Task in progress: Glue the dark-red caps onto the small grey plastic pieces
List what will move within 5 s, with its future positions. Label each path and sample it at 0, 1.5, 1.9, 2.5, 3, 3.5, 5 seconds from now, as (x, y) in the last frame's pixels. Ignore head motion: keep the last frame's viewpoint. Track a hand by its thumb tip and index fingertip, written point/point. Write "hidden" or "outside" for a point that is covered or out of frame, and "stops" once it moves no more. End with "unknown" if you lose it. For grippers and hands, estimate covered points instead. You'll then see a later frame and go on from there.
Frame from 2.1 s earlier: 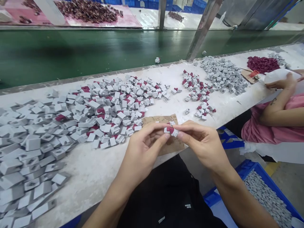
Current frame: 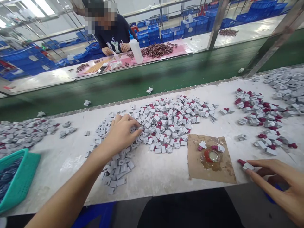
grey piece with dark-red cap: hidden (246, 159) (236, 159) (222, 157) (222, 157) (238, 155) (167, 85)
small grey plastic block: hidden (147, 132) (177, 175) (194, 165) (207, 150) (224, 152) (165, 86)
grey piece with dark-red cap: (241, 70) (241, 70) (241, 70) (241, 70) (241, 70) (241, 70) (195, 86)
left hand: (142, 128)/(139, 131) (148, 133)/(140, 138) (184, 177)/(176, 169) (198, 170)/(196, 163) (212, 151)/(208, 147) (231, 155)/(227, 149) (167, 89)/(164, 84)

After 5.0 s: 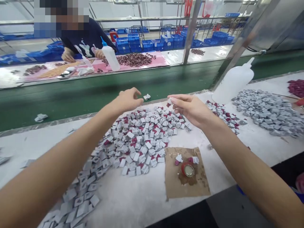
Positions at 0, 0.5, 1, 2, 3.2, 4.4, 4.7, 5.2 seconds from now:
white squeeze bottle: (234, 84) (234, 84) (234, 84) (234, 84) (234, 84) (231, 81) (248, 73) (265, 198)
grey piece with dark-red cap: (170, 101) (193, 136) (217, 173) (195, 175) (211, 173) (152, 92) (149, 95) (142, 100)
small grey plastic block: hidden hidden (104, 154) (146, 191) (198, 168) (150, 94) (146, 96) (140, 101)
left hand: (144, 103)/(140, 97) (101, 158)/(102, 153) (102, 159)/(99, 161) (151, 196)/(150, 194) (209, 177)/(204, 168) (154, 90)/(149, 91) (152, 85)/(148, 86) outside/(213, 195)

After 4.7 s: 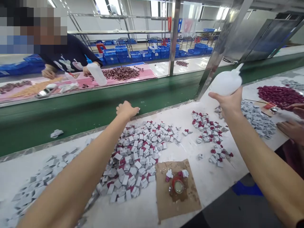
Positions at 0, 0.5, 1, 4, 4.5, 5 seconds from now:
white squeeze bottle: (222, 89) (243, 216) (223, 218) (216, 219) stops
grey piece with dark-red cap: (138, 111) (130, 118) (130, 118) hidden hidden hidden
small grey plastic block: (136, 112) (128, 120) (128, 120) hidden hidden hidden
left hand: (140, 103)/(137, 103) outside/(205, 211) outside/(223, 210) outside/(225, 205) outside/(229, 211) outside/(225, 207)
right hand: (208, 90)/(227, 81) outside/(230, 173) outside/(212, 185) outside/(210, 200) unknown

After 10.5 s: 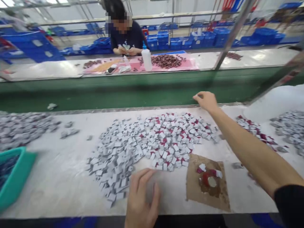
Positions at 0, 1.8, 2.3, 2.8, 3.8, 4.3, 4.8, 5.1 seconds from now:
grey piece with dark-red cap: hidden (225, 188) (223, 188) (228, 189) (237, 186) (232, 177) (184, 100) (179, 100)
small grey plastic block: hidden hidden hidden (195, 196) (229, 183) (224, 173) (182, 99) (177, 101)
grey piece with dark-red cap: hidden (215, 112) (215, 112) (215, 112) (215, 112) (215, 112) (199, 103) (194, 101)
right hand: (190, 97)/(193, 99) (228, 191)/(227, 187) (227, 193)/(226, 188) (231, 191)/(231, 188) (237, 186)/(238, 180) (224, 173)/(219, 167) (190, 98)/(190, 95) (194, 102)/(192, 99)

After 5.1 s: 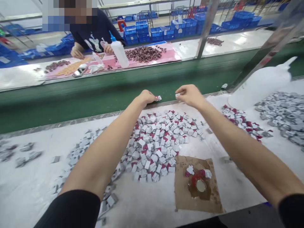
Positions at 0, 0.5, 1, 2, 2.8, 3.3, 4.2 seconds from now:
grey piece with dark-red cap: (159, 98) (146, 110) stops
small grey plastic block: (156, 99) (143, 112) stops
grey piece with dark-red cap: (178, 96) (197, 124) (231, 177) (214, 198) (228, 192) (221, 193) (157, 98)
small grey plastic block: hidden (114, 137) (126, 141) (163, 201) (210, 183) (209, 183) (154, 99)
grey piece with dark-red cap: (224, 86) (224, 86) (224, 86) (224, 86) (224, 86) (224, 86) (178, 93)
left hand: (161, 99)/(156, 100) (118, 144)/(119, 136) (129, 141)/(127, 138) (159, 208)/(169, 202) (217, 185)/(214, 176) (217, 189)/(218, 185) (156, 103)/(152, 99)

